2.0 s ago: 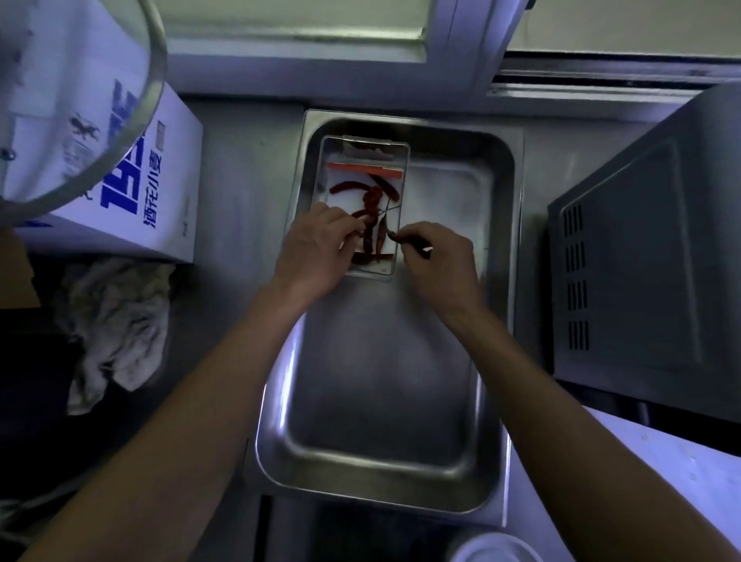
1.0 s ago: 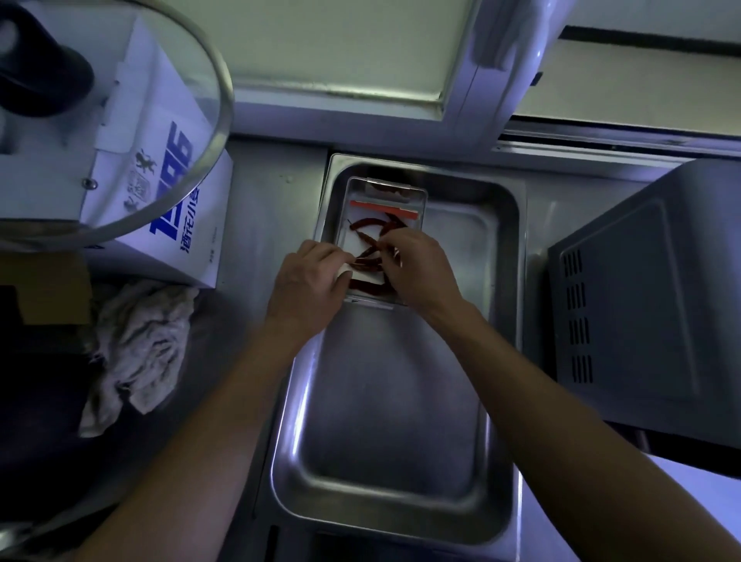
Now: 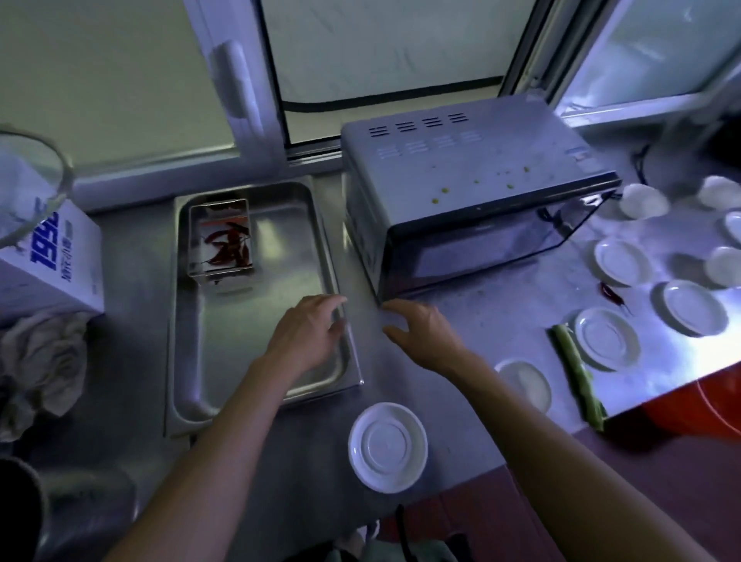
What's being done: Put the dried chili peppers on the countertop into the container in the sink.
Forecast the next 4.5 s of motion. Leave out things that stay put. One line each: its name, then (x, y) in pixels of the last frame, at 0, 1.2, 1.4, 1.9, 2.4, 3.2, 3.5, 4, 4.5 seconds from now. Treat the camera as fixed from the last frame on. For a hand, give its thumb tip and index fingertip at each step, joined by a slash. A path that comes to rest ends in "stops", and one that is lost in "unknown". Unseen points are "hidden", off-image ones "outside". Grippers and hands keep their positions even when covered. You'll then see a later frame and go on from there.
dried red chili pepper: (611, 294) (611, 294) (611, 294) (611, 294) (613, 296) (604, 290) (591, 287) (558, 321) (463, 404)
left hand: (349, 319)/(348, 296) outside/(740, 402) (729, 392)/(719, 374) (648, 322)/(640, 312) (617, 316)/(605, 307) (610, 317)/(600, 310) (603, 318)/(590, 311) (570, 357)/(552, 344) (481, 455)/(459, 432)
right hand: (393, 329)/(392, 307) outside outside (695, 332)/(688, 320) (639, 305)/(625, 301) (629, 291)/(633, 295) (622, 285)/(621, 288) (585, 320)/(583, 322) (496, 411)/(489, 412)

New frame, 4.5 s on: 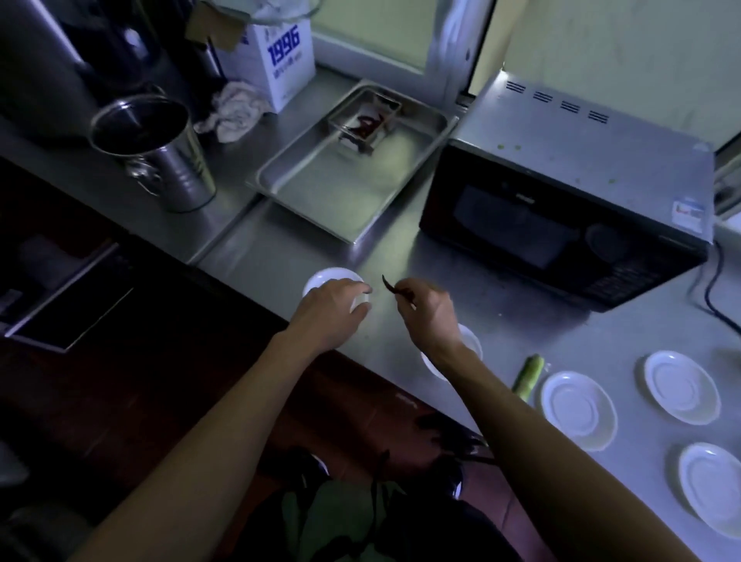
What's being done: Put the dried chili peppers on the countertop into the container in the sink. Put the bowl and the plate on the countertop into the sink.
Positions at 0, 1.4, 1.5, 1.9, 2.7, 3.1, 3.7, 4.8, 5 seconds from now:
dried red chili pepper: (394, 290) (333, 178) (344, 183) (374, 181) (366, 124) (361, 123) hidden hidden hidden
left hand: (366, 303)/(370, 288) (286, 191)/(291, 186) (296, 191)/(301, 185) (323, 180)/(331, 177) (338, 131)/(345, 130) (336, 135)/(343, 135) (342, 161)/(349, 159) (419, 308)/(442, 298) (423, 344)/(454, 330)
right hand: (404, 299)/(399, 295) (339, 179)/(334, 174) (352, 184)/(348, 178) (379, 177)/(377, 171) (365, 120)/(363, 118) (363, 121)/(362, 120) (371, 171)/(374, 164) (445, 346)/(453, 340) (439, 381)/(448, 374)

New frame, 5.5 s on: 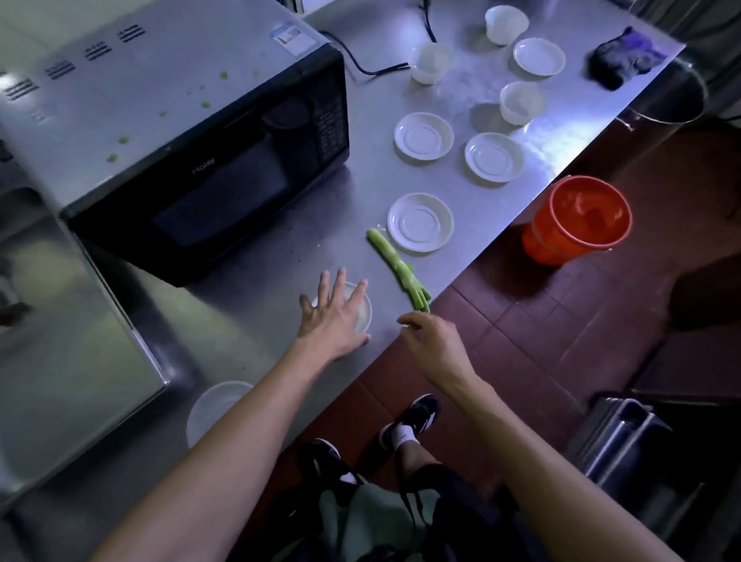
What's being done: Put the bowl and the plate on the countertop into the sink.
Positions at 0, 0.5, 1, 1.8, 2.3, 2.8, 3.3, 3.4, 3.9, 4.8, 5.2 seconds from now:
small white bowl: (350, 309) (398, 250) (444, 203) (455, 147) (488, 120) (483, 129) (443, 198) (443, 221) (431, 435) (254, 544) (166, 502)
small white bowl: (522, 102) (522, 102) (522, 102) (522, 102) (517, 102) (511, 108) (468, 155) (467, 168) (431, 331) (237, 428) (169, 379)
left hand: (369, 335)/(360, 280) (425, 269)/(410, 221) (470, 218)/(459, 171) (482, 151)/(464, 116) (517, 121)/(496, 92) (513, 129)/(485, 101) (482, 195)/(440, 166) (483, 221)/(436, 193) (481, 415)/(408, 419) (287, 514)/(209, 533) (203, 476)/(120, 484)
right hand: (408, 329)/(400, 319) (461, 265)/(451, 258) (505, 205)/(499, 198) (510, 125)/(503, 115) (516, 115)/(513, 86) (506, 121)/(499, 89) (475, 179)/(451, 139) (473, 202)/(445, 160) (455, 369)/(401, 334) (262, 459)/(197, 437) (187, 415)/(130, 380)

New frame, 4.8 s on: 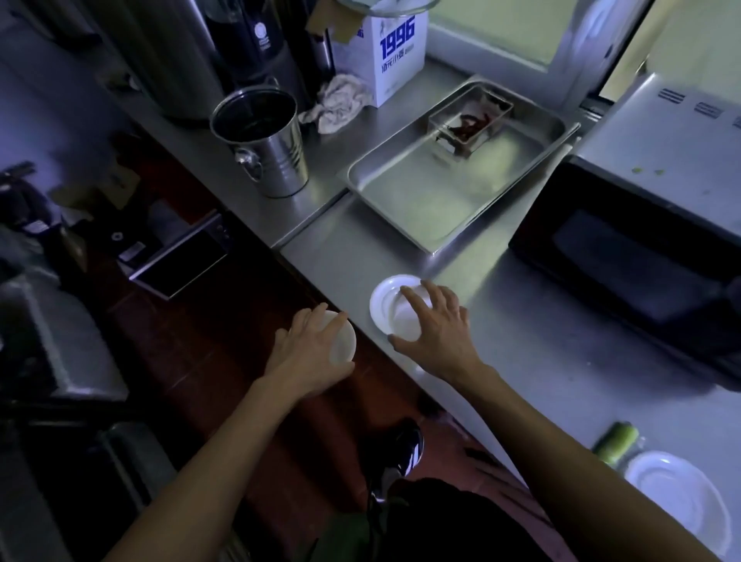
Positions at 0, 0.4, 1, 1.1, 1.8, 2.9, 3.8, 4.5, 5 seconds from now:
small white bowl: (332, 338) (359, 276) (392, 197) (395, 181) (424, 170) (418, 158) stops
small white bowl: (412, 313) (445, 255) (457, 203) (451, 191) (455, 179) (433, 137) (419, 148) stops
left hand: (355, 361)/(345, 306) (379, 295)/(375, 245) (398, 208)/(406, 168) (399, 193)/(409, 155) (424, 181)/(442, 149) (393, 139)/(402, 122) (383, 142)/(390, 128) (404, 158)/(418, 145) (446, 228)/(470, 216)
right hand: (392, 336)/(406, 285) (421, 276)/(442, 233) (428, 215)/(459, 182) (424, 205)/(455, 174) (428, 181)/(466, 163) (409, 146)/(436, 125) (398, 151)/(423, 139) (418, 172)/(447, 157) (466, 259)/(505, 249)

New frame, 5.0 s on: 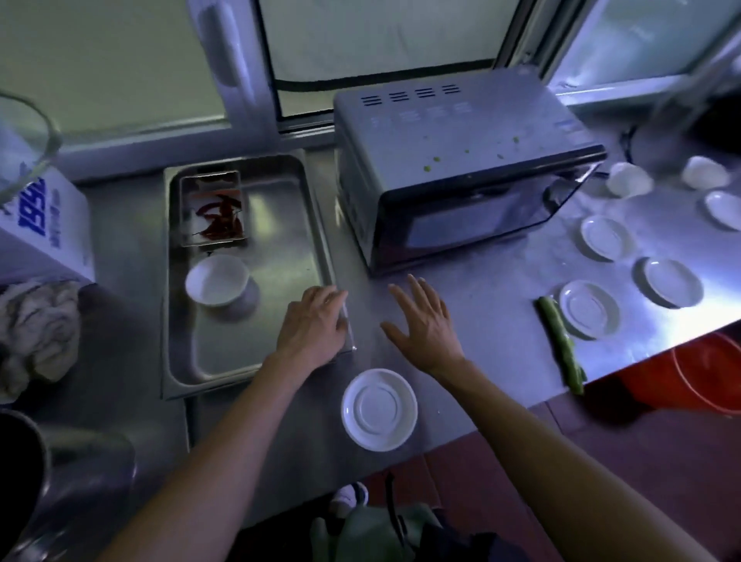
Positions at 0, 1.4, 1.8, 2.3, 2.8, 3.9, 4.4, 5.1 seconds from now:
small white bowl: (705, 173) (705, 173) (705, 173) (705, 173) (705, 173) (705, 173) (703, 170) (673, 177)
left hand: (347, 322)/(347, 292) (725, 356)/(728, 331) outside outside outside (708, 193)/(694, 182) (702, 172)/(686, 163) (663, 174)/(646, 161)
right hand: (391, 326)/(403, 289) outside outside outside outside (734, 198)/(729, 179) (701, 179)/(697, 155) (675, 190)/(666, 163)

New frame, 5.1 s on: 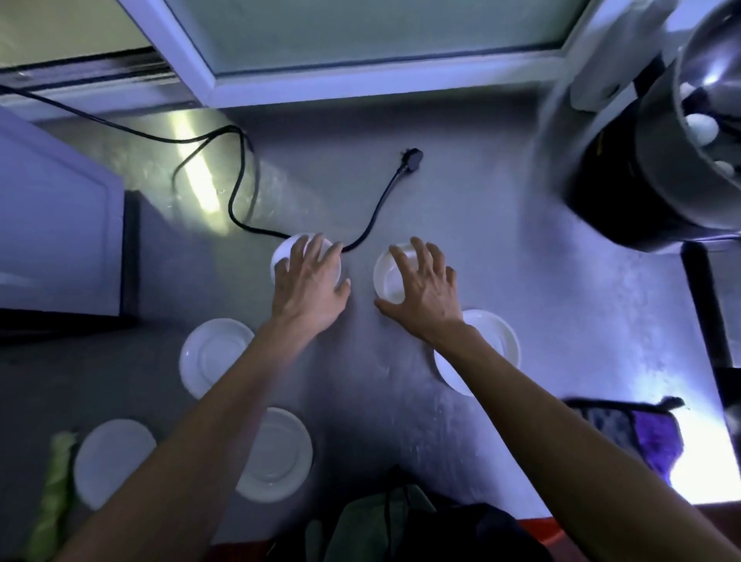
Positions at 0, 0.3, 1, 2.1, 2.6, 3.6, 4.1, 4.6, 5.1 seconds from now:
small white bowl: (402, 275) (384, 274) (387, 306) outside outside outside outside outside outside
small white bowl: (303, 263) (312, 261) (308, 313) outside outside outside outside outside outside
left hand: (344, 278)/(334, 245) (336, 286)/(315, 236) (335, 337)/(316, 281) outside outside outside outside outside outside
right hand: (377, 303)/(396, 248) (357, 302)/(376, 249) (359, 337)/(377, 278) outside outside outside outside outside outside

